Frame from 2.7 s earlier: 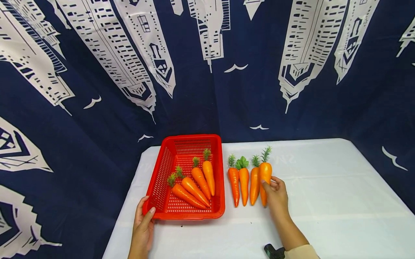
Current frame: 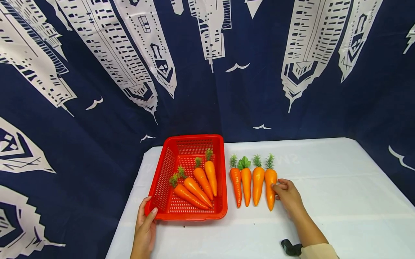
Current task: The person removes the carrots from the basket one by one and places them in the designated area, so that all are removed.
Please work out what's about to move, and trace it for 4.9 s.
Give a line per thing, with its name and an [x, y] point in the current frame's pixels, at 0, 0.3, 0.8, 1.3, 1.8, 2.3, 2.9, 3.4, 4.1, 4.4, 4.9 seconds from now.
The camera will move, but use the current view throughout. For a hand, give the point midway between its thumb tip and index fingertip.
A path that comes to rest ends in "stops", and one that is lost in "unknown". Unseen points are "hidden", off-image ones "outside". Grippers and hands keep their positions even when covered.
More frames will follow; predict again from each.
right hand: [280, 182] [282, 180] [279, 174] [270, 174] [255, 178] [238, 186] [222, 195] [208, 196] [196, 197] [193, 197] [188, 197]

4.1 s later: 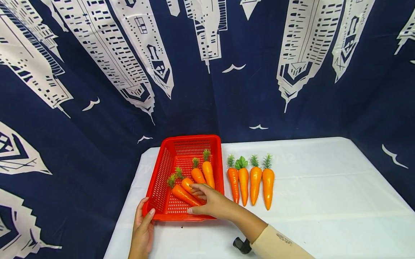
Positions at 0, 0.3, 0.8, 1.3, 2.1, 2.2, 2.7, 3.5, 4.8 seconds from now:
dark orange toy carrot: [184, 196] [184, 196] [184, 196] [184, 196] [181, 200] [179, 204] [178, 209] [177, 209] [174, 204]
right hand: [193, 197] [190, 197] [185, 197] [183, 200] [182, 205] [182, 206] [183, 210] [182, 214] [180, 206]

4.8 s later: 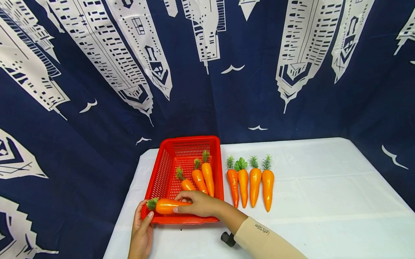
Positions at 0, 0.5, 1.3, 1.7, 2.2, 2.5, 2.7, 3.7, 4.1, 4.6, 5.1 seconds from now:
dark orange toy carrot: [172, 206] [173, 203] [178, 191] [181, 184] [188, 179] [193, 174] [197, 171] [231, 166] [239, 167] [251, 168] [261, 171]
right hand: [179, 208] [180, 203] [183, 192] [187, 186] [192, 179] [197, 175] [201, 172] [234, 167] [244, 168] [255, 169] [266, 172]

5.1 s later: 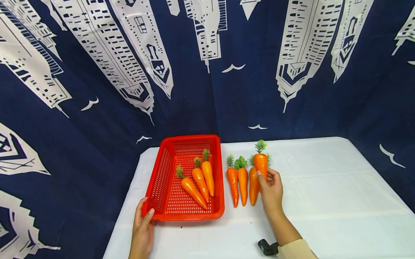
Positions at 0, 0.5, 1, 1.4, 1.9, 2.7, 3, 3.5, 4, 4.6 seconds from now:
dark orange toy carrot: [261, 169] [270, 172] [276, 178] stops
right hand: [266, 170] [275, 172] [282, 176] [283, 178] [283, 180] [285, 180] [288, 179] [289, 177] [285, 174] [272, 173]

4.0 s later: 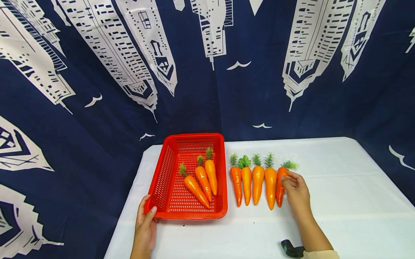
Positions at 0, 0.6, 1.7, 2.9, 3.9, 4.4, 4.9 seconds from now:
right hand: [289, 174] [277, 173] [253, 180] [222, 190] [205, 190] [198, 187] [193, 185]

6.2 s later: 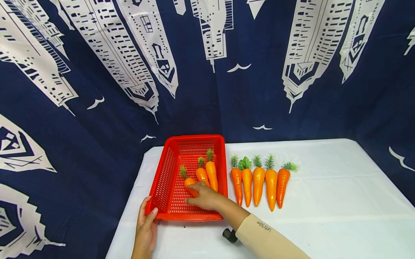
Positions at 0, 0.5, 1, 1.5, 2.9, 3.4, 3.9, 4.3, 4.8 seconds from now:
orange toy carrot: [193, 189] [191, 190] [189, 193] [184, 207] [178, 208] [176, 206] [176, 206] [177, 202] [181, 193]
right hand: [191, 194] [192, 200] [192, 204] [191, 210] [185, 209] [184, 207] [184, 206] [185, 203] [187, 194]

